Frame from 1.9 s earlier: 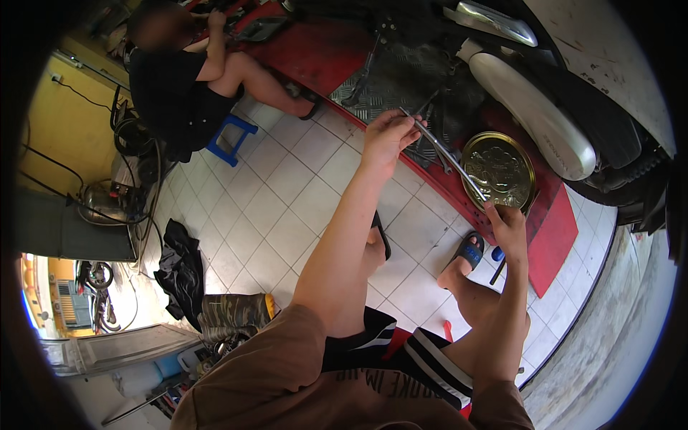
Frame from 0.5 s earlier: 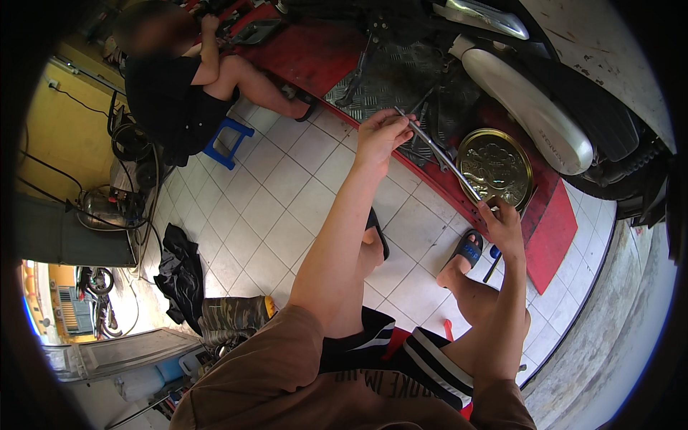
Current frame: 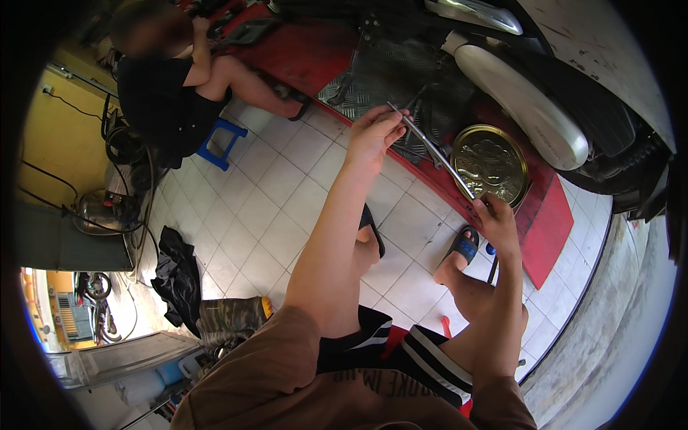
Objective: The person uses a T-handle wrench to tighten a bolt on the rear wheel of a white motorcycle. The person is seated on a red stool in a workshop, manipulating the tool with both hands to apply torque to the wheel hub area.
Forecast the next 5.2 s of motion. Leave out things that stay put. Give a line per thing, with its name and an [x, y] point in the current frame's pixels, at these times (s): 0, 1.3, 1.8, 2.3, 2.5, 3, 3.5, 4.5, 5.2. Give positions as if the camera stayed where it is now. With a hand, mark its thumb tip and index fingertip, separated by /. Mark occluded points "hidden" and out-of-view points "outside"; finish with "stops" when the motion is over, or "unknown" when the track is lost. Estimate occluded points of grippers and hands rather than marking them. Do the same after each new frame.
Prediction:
steel T-handle socket wrench: [445, 162] [426, 197] [426, 199] [409, 199] [409, 202] [425, 141] [428, 131] [402, 95] [389, 88]
left hand: [397, 113]/[398, 108] [413, 112]/[404, 103] [424, 121]/[411, 106] [403, 109]/[392, 97] [412, 112]/[402, 98] [467, 59]/[462, 45] [469, 47]/[462, 37] [362, 179]/[358, 156] [342, 148]/[351, 106]
right hand: [476, 199]/[478, 207] [426, 220]/[427, 241] [423, 221]/[421, 236] [411, 273]/[401, 266] [405, 272]/[400, 273] [408, 186]/[397, 191] [415, 163]/[401, 169] [373, 117]/[363, 126] [385, 90]/[375, 97]

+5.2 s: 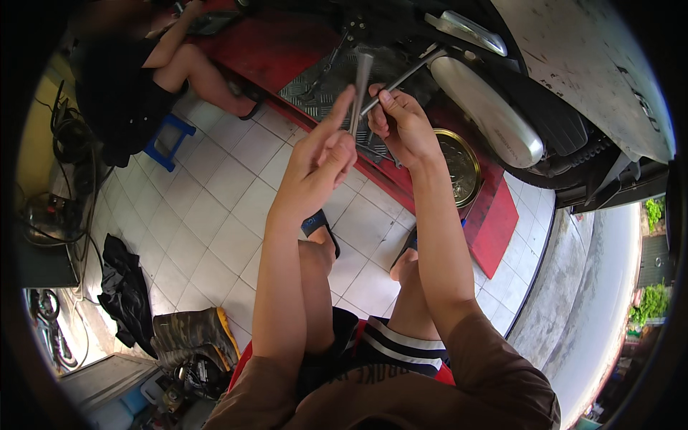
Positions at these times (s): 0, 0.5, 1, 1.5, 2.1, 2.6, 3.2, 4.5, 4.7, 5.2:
steel T-handle socket wrench: [391, 86] [397, 84] [397, 88] [396, 89] [403, 87] [402, 87] [410, 86] [407, 88] [407, 87] [403, 92]
left hand: [352, 136]/[355, 97] [372, 158]/[360, 118] [387, 165]/[375, 114] [388, 155]/[370, 112] [389, 154]/[373, 110] [400, 183]/[392, 139] [408, 155]/[391, 113] [406, 149]/[371, 90] [403, 151]/[374, 92] [363, 126]/[368, 120]
right hand: [381, 88]/[368, 94] [387, 87]/[373, 92] [392, 86]/[376, 89] [393, 85]/[378, 87] [397, 85]/[380, 86] [395, 87]/[381, 89] [397, 87]/[381, 89] [400, 87]/[383, 92] [397, 89]/[383, 94] [386, 100]/[377, 110]

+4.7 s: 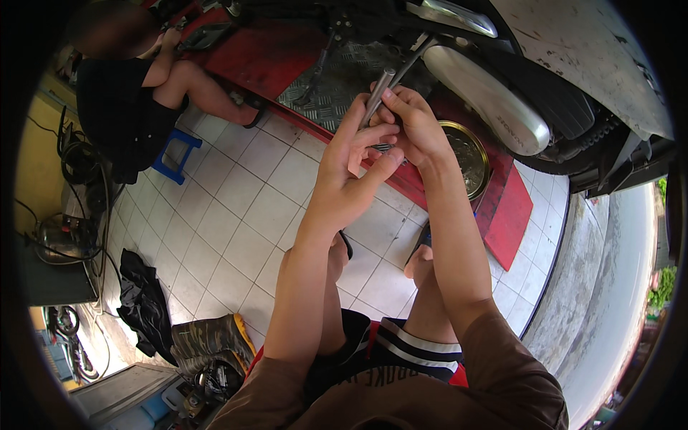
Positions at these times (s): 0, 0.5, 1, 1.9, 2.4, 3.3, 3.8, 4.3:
steel T-handle socket wrench: [392, 82] [390, 88] [425, 170] [497, 200] [485, 188] [468, 168] [468, 167] [465, 181]
left hand: [392, 150]/[358, 92] [350, 127]/[357, 121] [417, 210]/[416, 215] [440, 194]/[447, 195] [449, 177]/[450, 169] [414, 115]/[417, 115] [417, 127]/[422, 123] [409, 147]/[415, 147]
right hand: [383, 86]/[371, 92] [375, 98]/[368, 109] [424, 200]/[427, 212] [501, 209]/[497, 216] [495, 204]/[494, 210] [483, 192]/[492, 201] [484, 192]/[493, 202] [486, 202]/[494, 204]

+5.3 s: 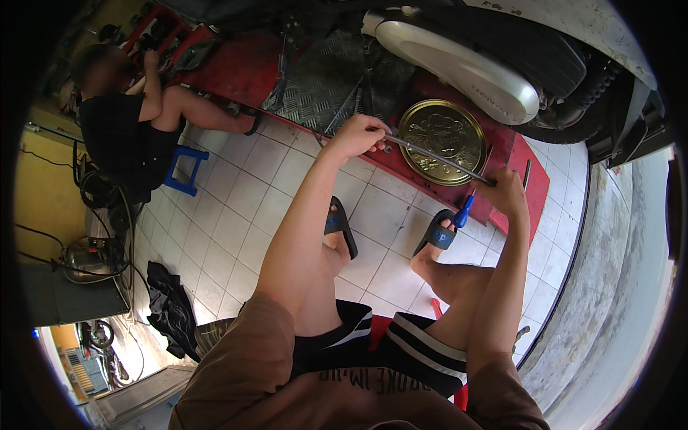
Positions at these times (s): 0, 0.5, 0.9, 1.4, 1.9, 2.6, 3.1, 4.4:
steel T-handle socket wrench: [448, 162] [447, 158] [412, 162] [425, 132] [413, 130] [400, 123] [377, 102] [368, 102]
left hand: [383, 132]/[388, 134] [382, 121]/[382, 121] [379, 95]/[377, 97] [437, 50]/[423, 20] [436, 44]/[428, 37] [431, 29]/[427, 24] [329, 125]/[354, 114] [341, 190]/[331, 150]
right hand: [476, 184]/[486, 184] [475, 180]/[482, 184] [426, 203]/[433, 217] [415, 149]/[409, 169] [400, 132]/[392, 159] [374, 156]/[371, 167] [361, 138]/[355, 155] [367, 109]/[356, 115]

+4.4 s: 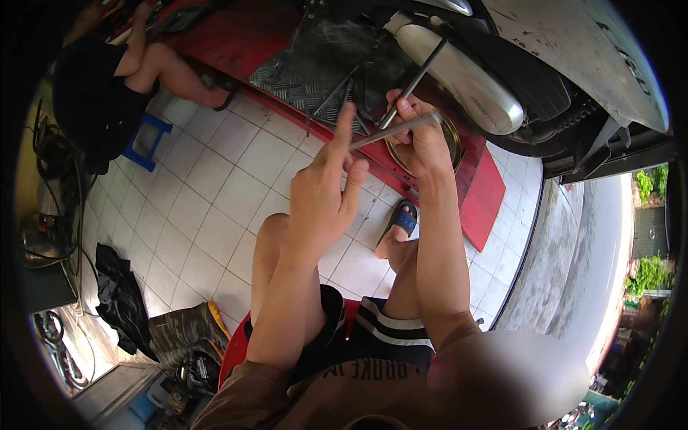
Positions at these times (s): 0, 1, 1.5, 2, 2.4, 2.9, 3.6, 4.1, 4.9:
steel T-handle socket wrench: [407, 90] [410, 95] [417, 91] [418, 95] [422, 97] [423, 92] [419, 78] [420, 82] [409, 86]
left hand: [372, 165]/[361, 126] [375, 171]/[365, 131] [397, 191]/[392, 132] [415, 211]/[419, 159] [388, 185]/[388, 192] [383, 173]/[375, 150] [385, 156]/[367, 110] [411, 192]/[395, 123] [404, 136]/[391, 108]
right hand: [402, 96]/[386, 100] [407, 95]/[392, 94] [408, 97]/[397, 96] [411, 95]/[398, 107] [420, 93]/[407, 116] [426, 88]/[409, 109] [412, 87]/[398, 91] [422, 84]/[405, 84] [416, 86]/[401, 82]

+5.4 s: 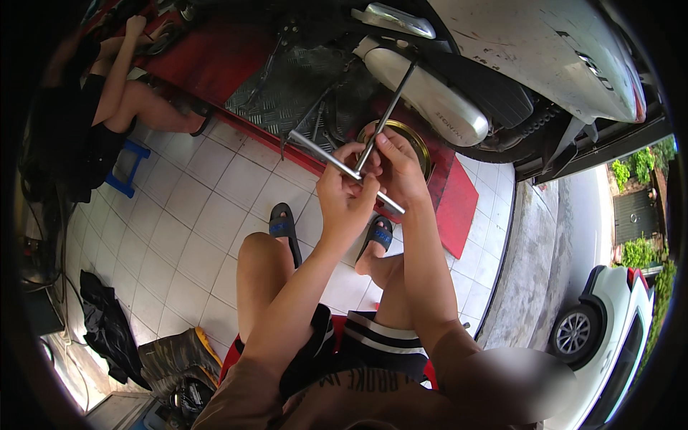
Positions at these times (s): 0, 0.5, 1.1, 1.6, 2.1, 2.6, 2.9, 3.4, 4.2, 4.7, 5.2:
steel T-handle socket wrench: [385, 117] [409, 218] [370, 340] [365, 311] [354, 320] [309, 222] [293, 226] [292, 221] [329, 239] [311, 247] [403, 327]
left hand: [369, 177]/[365, 152] [404, 277]/[401, 274] [299, 321]/[288, 336] [301, 300]/[304, 292] [293, 286]/[300, 297] [245, 267]/[249, 299] [241, 266]/[245, 298] [235, 267]/[240, 296] [259, 266]/[259, 295] [250, 271]/[254, 295] [353, 320]/[352, 332]
right hand: [378, 134]/[366, 133] [394, 229]/[386, 235] [459, 334]/[447, 335] [440, 317]/[425, 309] [439, 333]/[429, 321] unknown

